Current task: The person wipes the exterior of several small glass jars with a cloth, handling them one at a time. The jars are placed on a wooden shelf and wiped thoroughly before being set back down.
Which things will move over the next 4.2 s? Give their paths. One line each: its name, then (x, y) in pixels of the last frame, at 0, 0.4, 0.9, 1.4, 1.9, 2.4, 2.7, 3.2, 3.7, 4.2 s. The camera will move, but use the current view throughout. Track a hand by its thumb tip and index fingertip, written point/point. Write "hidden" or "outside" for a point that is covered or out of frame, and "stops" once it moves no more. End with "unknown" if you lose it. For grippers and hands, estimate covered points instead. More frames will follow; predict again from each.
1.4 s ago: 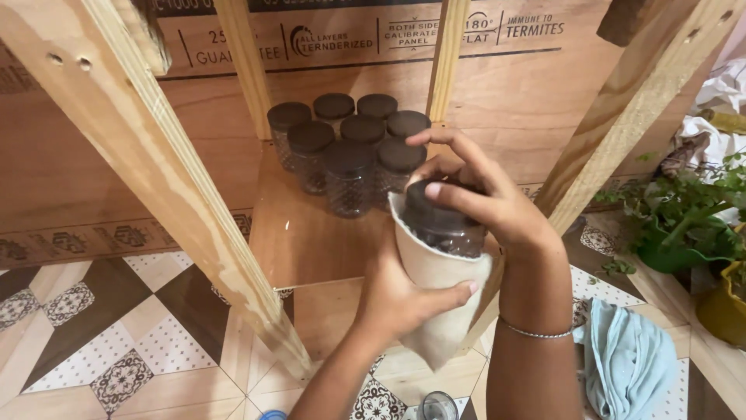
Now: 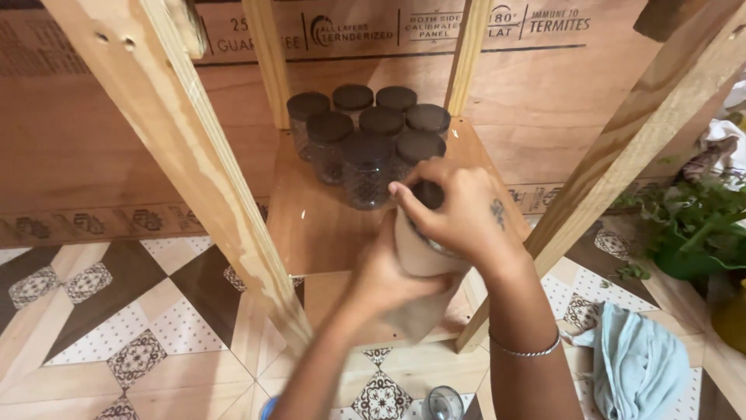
textured clear jar with dark lid: (427, 233) (427, 226) (423, 246) (423, 218) (434, 227) (431, 218) (428, 221) (399, 229) (411, 222) (404, 219)
cream wiping cloth: (422, 274) (424, 253) (402, 304) (417, 239) (422, 249) (409, 252) (401, 243) (366, 286) (384, 223) (384, 263)
left hand: (450, 282)/(406, 201) (452, 272)/(396, 195) (403, 292)/(420, 246) (446, 255)/(385, 196) (459, 323)/(414, 221) (420, 285)/(406, 218) (448, 256)/(385, 199) (369, 227)/(374, 210) (471, 296)/(435, 202) (363, 201)/(368, 204)
right hand: (396, 185)/(410, 184) (390, 183)/(410, 182) (396, 198)/(393, 211) (407, 163)/(410, 174) (410, 156)/(413, 175) (422, 151)/(414, 175) (422, 150)/(408, 176) (409, 155)/(396, 171) (446, 139)/(420, 158) (415, 154)/(388, 178)

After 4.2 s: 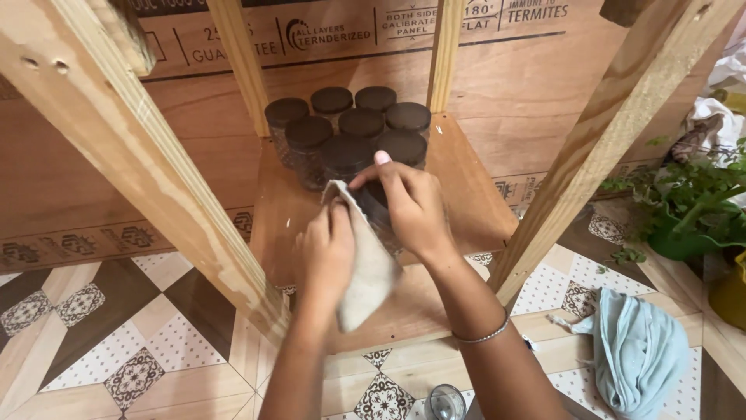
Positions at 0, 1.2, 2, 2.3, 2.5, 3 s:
textured clear jar with dark lid: (378, 222) (409, 245) (384, 234) (386, 239) (392, 256) (380, 228)
cream wiping cloth: (365, 266) (376, 306) (378, 239) (385, 292) (365, 316) (369, 265)
left hand: (340, 204)/(347, 207) (379, 248)/(399, 239) (415, 254)/(375, 209) (411, 262)/(353, 242) (372, 252)/(383, 235) (402, 262)/(349, 220)
right hand: (383, 156)/(360, 181) (416, 154)/(394, 192) (408, 150)/(383, 175) (391, 159)/(366, 195) (404, 164)/(367, 207) (385, 160)/(371, 184)

